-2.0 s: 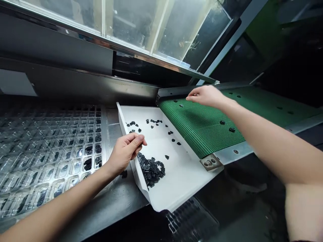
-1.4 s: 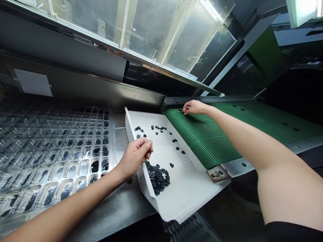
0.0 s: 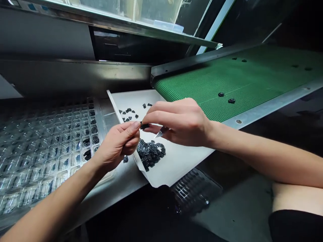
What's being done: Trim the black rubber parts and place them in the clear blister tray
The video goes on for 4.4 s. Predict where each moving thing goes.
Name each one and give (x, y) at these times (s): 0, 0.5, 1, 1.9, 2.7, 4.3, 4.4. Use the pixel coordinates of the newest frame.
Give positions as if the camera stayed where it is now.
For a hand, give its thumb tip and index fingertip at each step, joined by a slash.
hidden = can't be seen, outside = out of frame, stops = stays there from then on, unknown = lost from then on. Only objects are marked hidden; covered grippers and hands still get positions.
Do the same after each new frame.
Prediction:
small metal trimming blade: (161, 132) (173, 126) hidden hidden (179, 162) hidden hidden
black rubber part: (144, 126) (134, 119) (120, 105) (119, 106) hidden outside hidden
pile of small black rubber pieces: (150, 153) (150, 153) (148, 155) (139, 111) stops
left hand: (144, 120)/(138, 136) (137, 116)/(134, 123) (121, 103)/(121, 107) (122, 105)/(122, 109) unknown
right hand: (148, 125)/(146, 125) (151, 126)/(145, 121) (148, 147)/(137, 150) (159, 151)/(146, 151) (175, 160)/(157, 158) unknown

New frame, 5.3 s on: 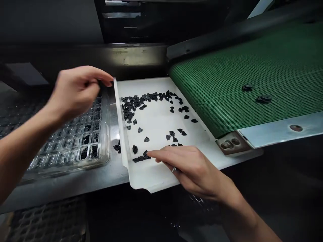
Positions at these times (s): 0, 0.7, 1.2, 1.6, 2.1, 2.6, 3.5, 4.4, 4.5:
small metal trimming blade: (174, 170) (181, 173) (183, 171) (185, 142) (219, 157) (218, 158) (214, 156) hidden hidden
pile of small black rubber pieces: (144, 101) (148, 104) (149, 117) (155, 124) (157, 126) (157, 127) (157, 129) (150, 126) (150, 126)
right hand: (173, 161)/(150, 154) (179, 161)/(155, 153) (178, 157)/(156, 151) (188, 156)/(172, 148) (192, 149)/(184, 134) (194, 149)/(179, 140) (191, 148)/(176, 139) (168, 146)/(165, 138) (168, 147)/(165, 140)

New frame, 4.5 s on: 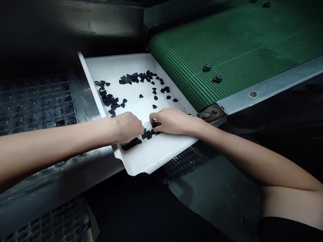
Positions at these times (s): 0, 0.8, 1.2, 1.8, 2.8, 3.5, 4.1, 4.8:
small metal trimming blade: hidden hidden hidden hidden hidden hidden (181, 105) (129, 151)
black rubber part: (217, 79) (217, 79) (217, 79) (217, 79) hidden (194, 70) (161, 102) (73, 168)
black rubber part: (207, 69) (207, 69) (207, 69) (207, 69) (198, 68) (132, 101) (77, 135) hidden
handful of black rubber parts: hidden (130, 94) (135, 97) (135, 102) (130, 99) (129, 103) (76, 136) hidden
left hand: (128, 132)/(130, 137) (148, 87)/(137, 92) (150, 76)/(147, 94) (150, 91)/(145, 100) (144, 81)/(139, 101) (149, 90)/(143, 100) (91, 98)/(107, 105) (57, 165)/(99, 147)
right hand: (156, 128)/(153, 122) (158, 120)/(150, 119) (165, 109)/(155, 109) (156, 93)/(152, 89) (200, 72)/(201, 65) (195, 73)/(188, 71) (171, 104)/(158, 106) (71, 186)/(50, 179)

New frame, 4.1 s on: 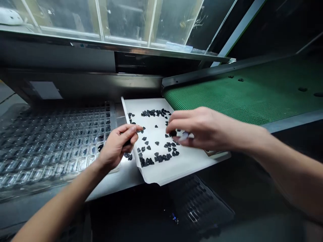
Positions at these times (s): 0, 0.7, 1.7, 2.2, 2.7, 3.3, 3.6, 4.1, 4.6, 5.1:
small metal trimming blade: (184, 136) (157, 152) (155, 121) (146, 123) (144, 120) (137, 127) stops
black rubber part: (173, 133) (132, 154) (139, 125) (133, 131) stops
handful of black rubber parts: (126, 143) hidden (125, 132) (123, 138) stops
left hand: (139, 126)/(143, 130) (129, 151)/(135, 152) (138, 126)/(142, 129) (133, 129)/(136, 134) (130, 127)/(137, 131) (131, 129)/(135, 134) stops
right hand: (178, 135)/(171, 135) (134, 159)/(129, 154) (141, 124)/(136, 123) (133, 125)/(129, 128) (143, 121)/(132, 117) (139, 129)/(132, 121) (139, 129)/(133, 123) stops

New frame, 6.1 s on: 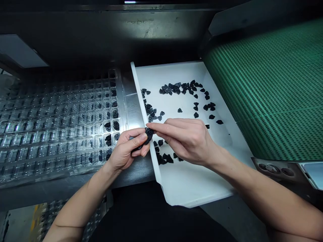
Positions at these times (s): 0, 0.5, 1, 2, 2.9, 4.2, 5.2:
small metal trimming blade: (156, 132) (162, 129) (169, 128) (166, 133) (178, 130) (180, 126) (180, 132)
black rubber part: (149, 132) (149, 135) (134, 125) (61, 77) hidden hidden hidden
handful of black rubber parts: (135, 147) (135, 146) (115, 134) hidden (133, 134) (137, 142) (137, 131)
left hand: (148, 132)/(153, 139) (150, 134)/(158, 137) (133, 128)/(142, 121) (69, 77)/(64, 74) (156, 126)/(150, 127) (157, 130)/(156, 128) (157, 128)/(160, 121)
right hand: (160, 131)/(149, 124) (155, 135)/(150, 118) (161, 128)/(152, 120) (159, 129)/(149, 126) (156, 134)/(158, 133) (162, 136)/(164, 135) (160, 132)/(161, 131)

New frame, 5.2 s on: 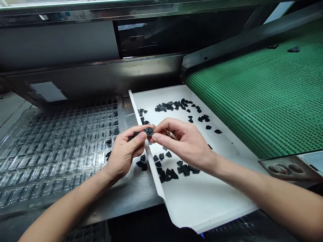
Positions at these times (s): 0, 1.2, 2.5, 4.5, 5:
small metal trimming blade: (169, 134) (158, 135) (159, 136) (156, 150) (166, 142)
handful of black rubber parts: (133, 136) (130, 137) (130, 138) hidden (112, 144)
right hand: (151, 134)/(154, 136) (157, 139)/(151, 124) (159, 138)/(151, 128) (153, 148)/(142, 148) (153, 142)/(147, 137)

